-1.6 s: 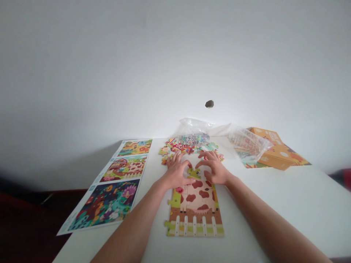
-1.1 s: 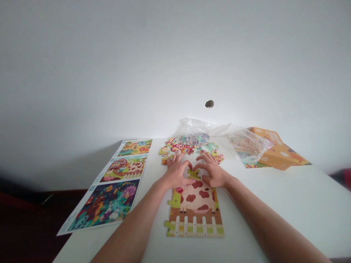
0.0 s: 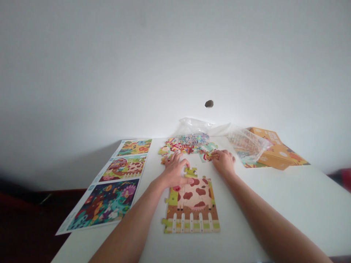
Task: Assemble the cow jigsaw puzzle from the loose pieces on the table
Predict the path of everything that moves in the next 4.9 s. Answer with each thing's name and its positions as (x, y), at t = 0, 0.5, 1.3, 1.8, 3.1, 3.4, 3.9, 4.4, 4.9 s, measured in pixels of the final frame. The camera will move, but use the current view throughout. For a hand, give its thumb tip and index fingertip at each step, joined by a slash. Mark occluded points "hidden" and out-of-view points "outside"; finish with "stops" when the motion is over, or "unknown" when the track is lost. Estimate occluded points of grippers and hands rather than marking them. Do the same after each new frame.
yellow-green patterned puzzle piece: hidden hidden hidden hidden hidden (169, 152) (176, 151) (178, 157) (181, 158)
left hand: (191, 182)/(188, 169) (189, 179)/(188, 169) (189, 178)/(188, 169) (189, 178)/(188, 169) (176, 159)/(178, 151) (166, 158)/(165, 151) (176, 156)/(173, 152) (171, 161)/(172, 152) (181, 164)/(178, 156)
right hand: (216, 158)/(212, 155) (216, 158)/(212, 154) (216, 157)/(211, 154) (215, 157)/(211, 154) (207, 159)/(205, 153) (199, 167)/(196, 162) stops

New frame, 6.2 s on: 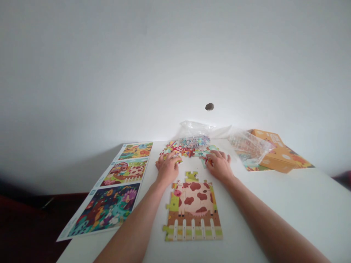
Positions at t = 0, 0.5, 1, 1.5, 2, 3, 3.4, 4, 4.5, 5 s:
green and brown puzzle piece: hidden hidden hidden hidden hidden (216, 155) (212, 152) (195, 159) (187, 157) (194, 163)
left hand: (177, 165)/(183, 160) (189, 169)/(193, 166) (194, 170)/(196, 168) (188, 166)/(189, 164) (189, 166)/(191, 167) (188, 168)/(190, 161) (177, 162)/(178, 154) (189, 162)/(189, 161) (180, 159)/(182, 156) (188, 165)/(192, 159)
right hand: (209, 162)/(205, 158) (209, 166)/(206, 159) (214, 157)/(213, 156) (216, 154)/(219, 151) (206, 160)/(208, 154) (218, 153)/(216, 151) (215, 152)/(216, 151) (198, 163)/(202, 161) (209, 163)/(205, 157) (201, 165)/(198, 159)

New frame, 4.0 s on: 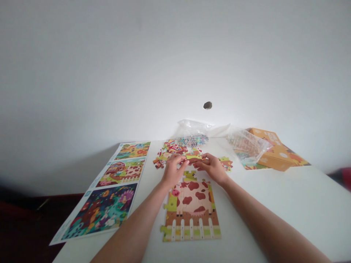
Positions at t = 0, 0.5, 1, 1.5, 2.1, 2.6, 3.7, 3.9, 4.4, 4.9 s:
green and brown puzzle piece: (193, 159) (185, 156) (192, 162) (184, 157) hidden hidden hidden hidden hidden hidden
red and pink puzzle piece: hidden hidden hidden hidden hidden hidden (189, 158) (182, 153) (179, 155) hidden
lime and orange puzzle piece: hidden hidden hidden hidden hidden hidden hidden hidden (209, 156) (191, 161)
left hand: (187, 161)/(187, 160) (178, 158)/(180, 155) (187, 165)/(190, 158) (178, 159)/(180, 152) (182, 163)/(183, 159) (178, 162)/(180, 161) (188, 163)/(188, 152) (181, 158)/(183, 153) (181, 160)/(183, 154) (188, 163)/(190, 154)
right hand: (197, 163)/(201, 160) (207, 162)/(204, 156) (199, 164)/(196, 158) (207, 163)/(202, 156) (199, 167)/(197, 164) (207, 161)/(204, 157) (196, 164)/(198, 155) (206, 163)/(210, 149) (209, 161)/(211, 150) (195, 169)/(193, 155)

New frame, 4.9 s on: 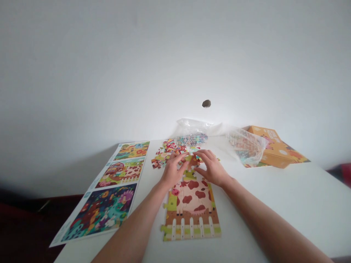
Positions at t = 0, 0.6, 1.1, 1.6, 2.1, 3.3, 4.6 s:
lime and orange puzzle piece: (191, 160) (185, 154) (181, 152) (183, 153) hidden hidden hidden
left hand: (187, 162)/(189, 153) (185, 160)/(181, 150) (181, 158)/(178, 148) (183, 159)/(181, 149) (181, 161)/(180, 152) (180, 163)/(180, 156) (180, 162)/(179, 156)
right hand: (195, 168)/(192, 154) (218, 152)/(213, 145) (214, 155)/(217, 149) (209, 157)/(208, 149) (217, 153)/(217, 148) (202, 162)/(201, 158) (205, 158)/(201, 154)

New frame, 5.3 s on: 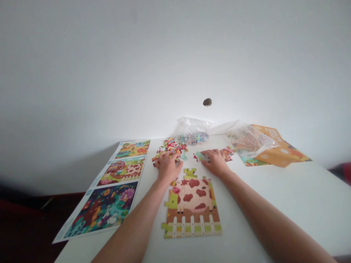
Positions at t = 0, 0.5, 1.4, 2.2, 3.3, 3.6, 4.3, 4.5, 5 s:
pale blue puzzle piece with red tabs: hidden hidden hidden (182, 156) (181, 159) (180, 159) (176, 150) (189, 154) (191, 158)
left hand: (181, 161)/(180, 155) (181, 161)/(180, 155) (180, 160)/(181, 154) (178, 161)/(177, 153) (181, 164)/(181, 153) (181, 163)/(178, 157) (172, 151)/(172, 147) (180, 155)/(182, 151) (184, 157)/(186, 155)
right hand: (202, 160)/(201, 153) (205, 160)/(201, 153) (204, 157)/(202, 153) (215, 152)/(213, 150) (203, 158)/(201, 154) (204, 157)/(201, 154) (202, 157)/(200, 154) (199, 157)/(197, 151) (199, 158)/(198, 154)

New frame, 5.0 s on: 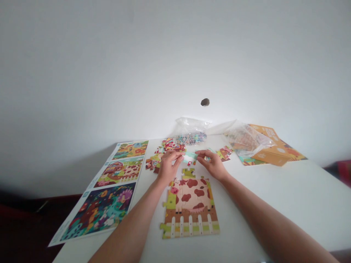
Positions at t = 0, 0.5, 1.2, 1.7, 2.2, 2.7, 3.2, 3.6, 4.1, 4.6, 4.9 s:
pale blue puzzle piece with red tabs: (189, 158) (175, 151) (192, 158) (195, 155) stops
red barn puzzle piece: hidden hidden (178, 149) (178, 153) (178, 154) (180, 155) (183, 159) stops
red puzzle piece with white lines: hidden hidden (168, 145) (168, 145) (168, 145) (168, 145) (168, 145) (168, 145) (170, 148) (178, 156) (178, 156)
left hand: (182, 157)/(184, 155) (169, 153)/(171, 151) (178, 161)/(182, 153) (178, 160)/(176, 158) (175, 160)/(175, 152) (177, 160)/(178, 152) (167, 158)/(165, 158) (165, 152)/(161, 146) (168, 150)/(170, 148) (164, 144)/(168, 141) (168, 152)/(166, 148)
right hand: (198, 157)/(196, 154) (203, 159)/(199, 155) (193, 165)/(193, 161) (195, 164)/(196, 161) (196, 164)/(196, 160) stops

